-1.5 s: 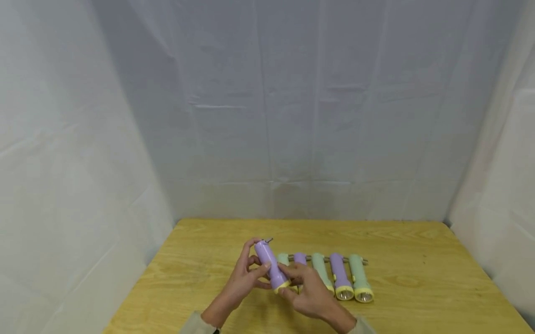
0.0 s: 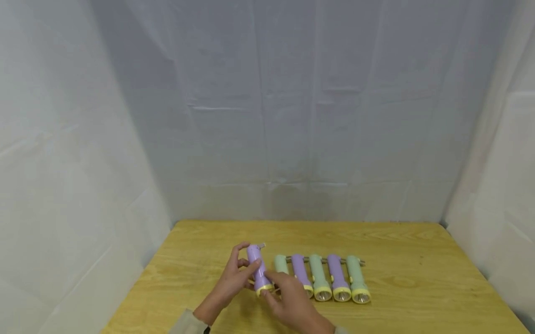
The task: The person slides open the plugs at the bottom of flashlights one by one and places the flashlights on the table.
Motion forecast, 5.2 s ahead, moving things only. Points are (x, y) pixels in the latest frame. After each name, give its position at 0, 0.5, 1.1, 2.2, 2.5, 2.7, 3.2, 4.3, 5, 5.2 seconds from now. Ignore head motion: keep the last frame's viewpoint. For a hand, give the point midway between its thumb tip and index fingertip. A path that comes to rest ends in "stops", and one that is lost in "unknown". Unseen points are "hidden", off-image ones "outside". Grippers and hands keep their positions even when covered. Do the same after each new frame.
purple flashlight with yellow rim: (259, 269) (260, 277) (259, 280) (262, 282) (263, 281) (265, 280) (266, 279) (267, 277) stops
left hand: (250, 248) (252, 259) (252, 262) (254, 264) (257, 263) (258, 262) (260, 261) (260, 258) stops
right hand: (256, 278) (254, 288) (252, 294) (252, 298) (254, 297) (255, 296) (257, 295) (261, 291) (264, 287) (266, 284)

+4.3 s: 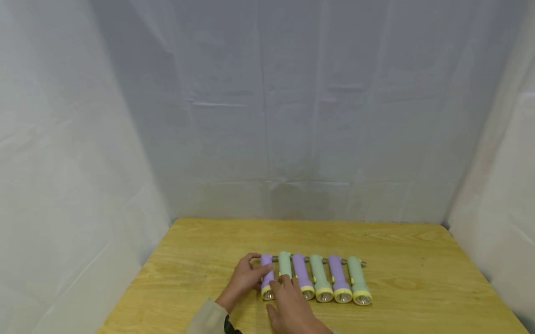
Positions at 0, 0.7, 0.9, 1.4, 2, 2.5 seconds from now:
right hand: (261, 291) (264, 287) (266, 284) (264, 285) (262, 287) (265, 281)

